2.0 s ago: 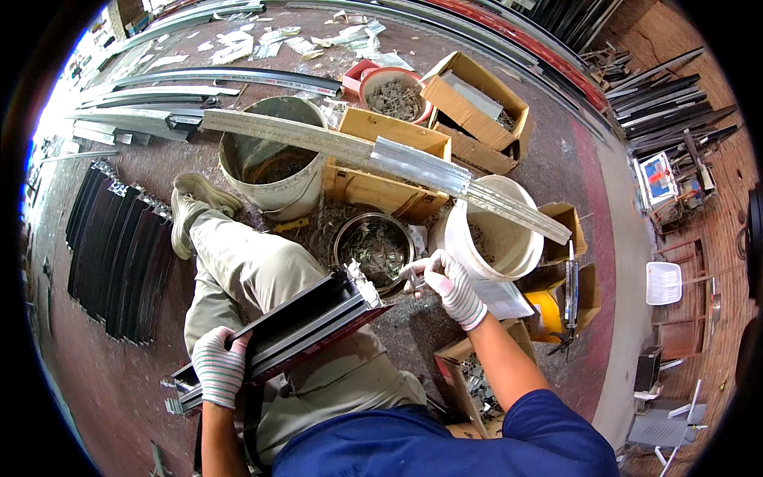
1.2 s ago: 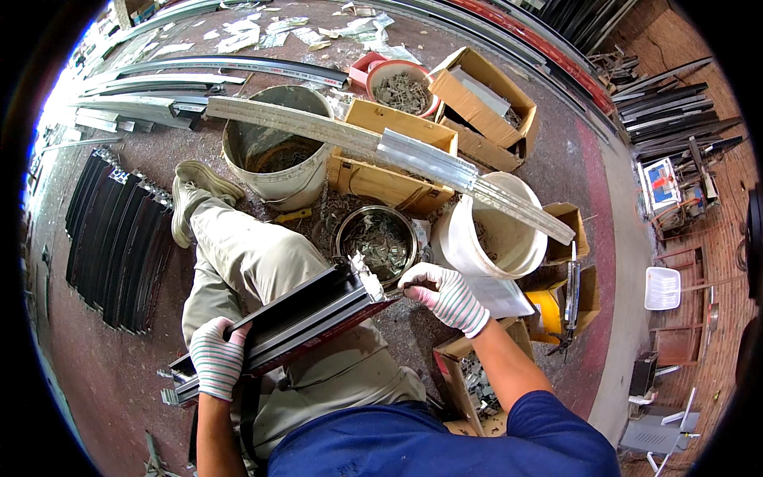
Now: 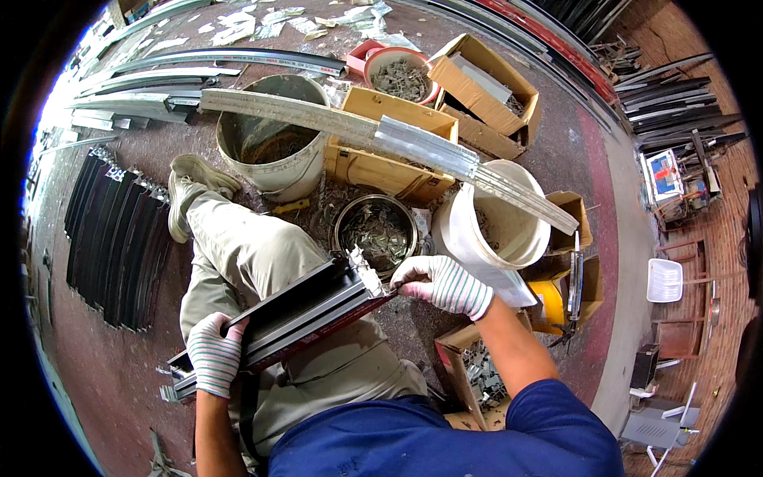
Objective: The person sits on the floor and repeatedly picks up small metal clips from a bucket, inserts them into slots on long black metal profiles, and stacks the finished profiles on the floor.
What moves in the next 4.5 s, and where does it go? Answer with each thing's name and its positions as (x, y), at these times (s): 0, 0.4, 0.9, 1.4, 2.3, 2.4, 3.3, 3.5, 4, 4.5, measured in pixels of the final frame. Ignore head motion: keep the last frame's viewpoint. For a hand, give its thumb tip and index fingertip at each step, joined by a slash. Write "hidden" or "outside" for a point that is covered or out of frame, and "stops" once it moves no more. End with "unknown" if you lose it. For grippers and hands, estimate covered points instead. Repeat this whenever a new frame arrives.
black metal profile with red film: (281, 324) (282, 326) (265, 329) (143, 369) outside outside outside outside (323, 473) (319, 473)
left hand: (242, 320)/(229, 328) (239, 319)/(229, 329) (265, 307)/(256, 313) (136, 348)/(142, 356) outside outside (318, 470)/(313, 473) (311, 475)/(301, 476) outside (314, 476)/outside
right hand: (401, 290)/(395, 283) (389, 306)/(393, 282) (399, 299)/(395, 276) (394, 235)/(392, 205) (319, 219)/(305, 192) (316, 214)/(298, 187) (354, 147)/(344, 122) (363, 158)/(348, 134) (360, 167)/(352, 141) (356, 181)/(334, 160)

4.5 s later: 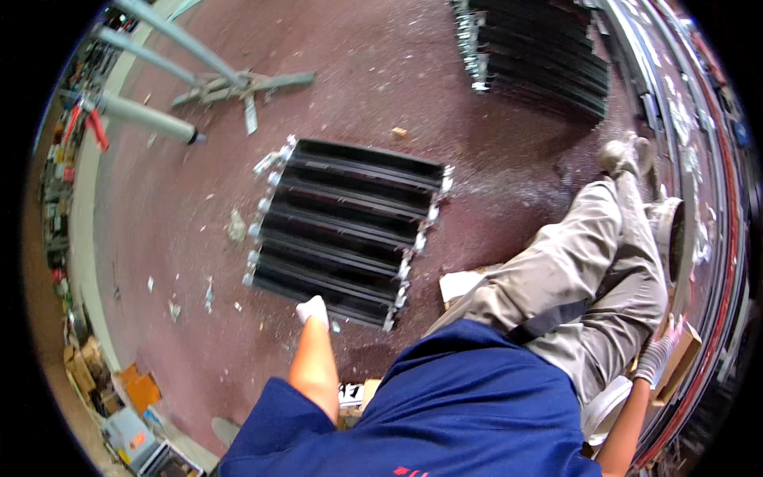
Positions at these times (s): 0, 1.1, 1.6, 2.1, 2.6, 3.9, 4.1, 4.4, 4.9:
black metal profile with red film: hidden (543, 88) (550, 27) (506, 9) (641, 232) (628, 292) stops
left hand: (318, 299)/(310, 300) (532, 94)/(538, 92) (523, 59)/(519, 45) (511, 74)/(506, 62) (612, 261)/(614, 258) (595, 311)/(604, 302) stops
right hand: (661, 328)/(674, 314) (651, 316)/(661, 308) (650, 312)/(661, 305) (650, 310)/(663, 307) (668, 315)/(653, 293) (577, 329)/(581, 326) (574, 333)/(573, 330) (570, 330)/(570, 328) (596, 327)/(591, 333)

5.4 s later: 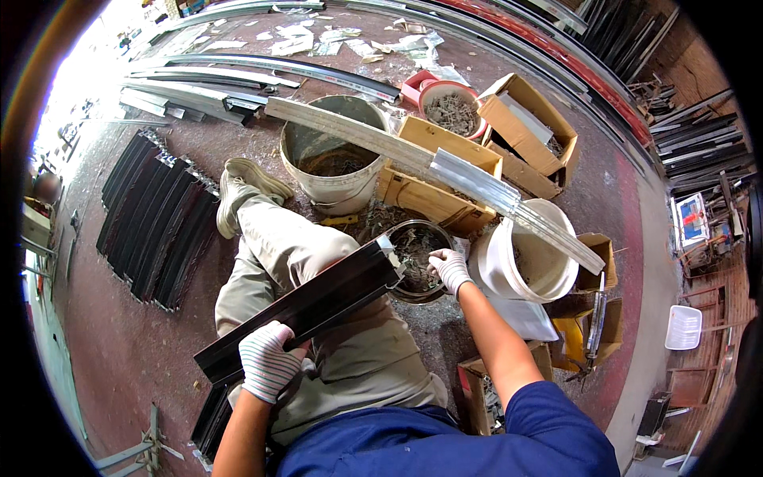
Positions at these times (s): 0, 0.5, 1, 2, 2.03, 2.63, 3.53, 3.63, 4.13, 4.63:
small metal clip: hidden (435, 265) (433, 264) (401, 294) (397, 300) (404, 292) (378, 311) (381, 312) (431, 273) (401, 284)
left hand: (306, 345)/(289, 345) (307, 342)/(289, 343) (309, 344)/(290, 343) (387, 317)/(376, 291) (386, 318)/(376, 292) (364, 312)/(357, 291) (367, 319)/(372, 321) (371, 323)/(374, 322) (315, 347)/(283, 282) (308, 343)/(280, 283)
right hand: (429, 257)/(428, 255) (440, 249)/(437, 246) (435, 254)/(434, 248) (424, 282)/(417, 271) (422, 284)/(415, 273) (425, 287)/(418, 274) (413, 300)/(409, 279) (395, 314)/(392, 290) (424, 280)/(425, 273) (415, 287)/(409, 278)

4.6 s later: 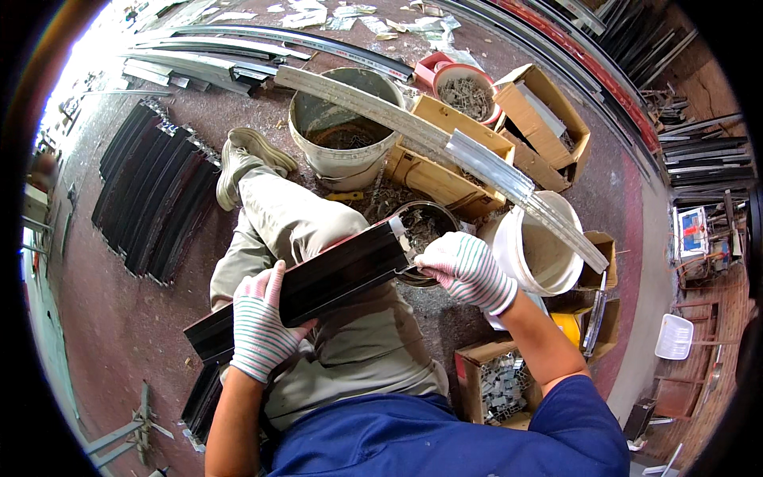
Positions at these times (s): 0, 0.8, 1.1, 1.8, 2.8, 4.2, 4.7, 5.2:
black metal profile with red film: (304, 290) (303, 290) (305, 291) (305, 291) (302, 295) (318, 284) (323, 283) (328, 282)
small metal clip: (411, 267) (400, 271) (400, 271) (404, 268) (407, 279) hidden hidden (402, 293)
left hand: (307, 325)/(282, 260) (305, 324)/(283, 261) (306, 324)/(284, 262) (311, 323)/(286, 261) (316, 338)/(299, 261) (302, 344)/(280, 266) unknown
right hand: (425, 271)/(421, 262) (411, 276)/(409, 267) (409, 277)/(408, 269) (417, 271)/(415, 264) (418, 285)/(418, 276) (378, 294)/(383, 287) (371, 282)/(373, 276) (405, 287)/(404, 284)

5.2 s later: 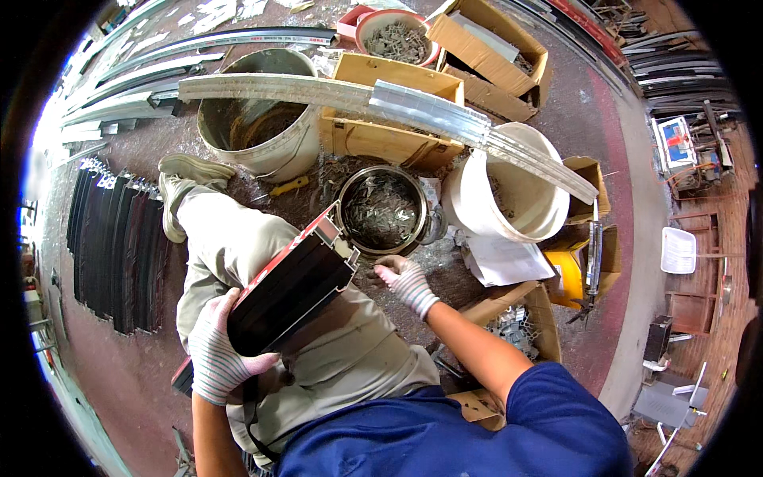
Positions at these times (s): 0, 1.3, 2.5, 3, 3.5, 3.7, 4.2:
black metal profile with red film: (274, 301) (255, 323) (261, 317) stops
small metal clip: (373, 274) outside (367, 273) stops
right hand: (374, 267)/(373, 264) outside (389, 268)/(375, 264) (391, 268)/(377, 261) (388, 269)/(374, 263) stops

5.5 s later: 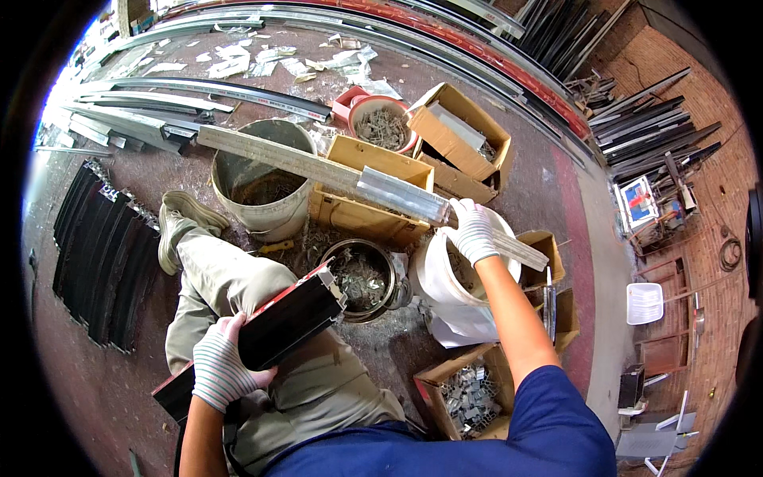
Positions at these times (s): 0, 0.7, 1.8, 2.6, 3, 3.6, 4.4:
silver corner bracket: (447, 213) (454, 212) (361, 297) (355, 298) (358, 300) hidden hidden
right hand: (445, 230)/(454, 201) (447, 222)/(461, 199) (373, 294)/(367, 283) (362, 298)/(355, 290) (382, 309)/(372, 270) (378, 208)/(390, 180) (393, 190)/(407, 160)

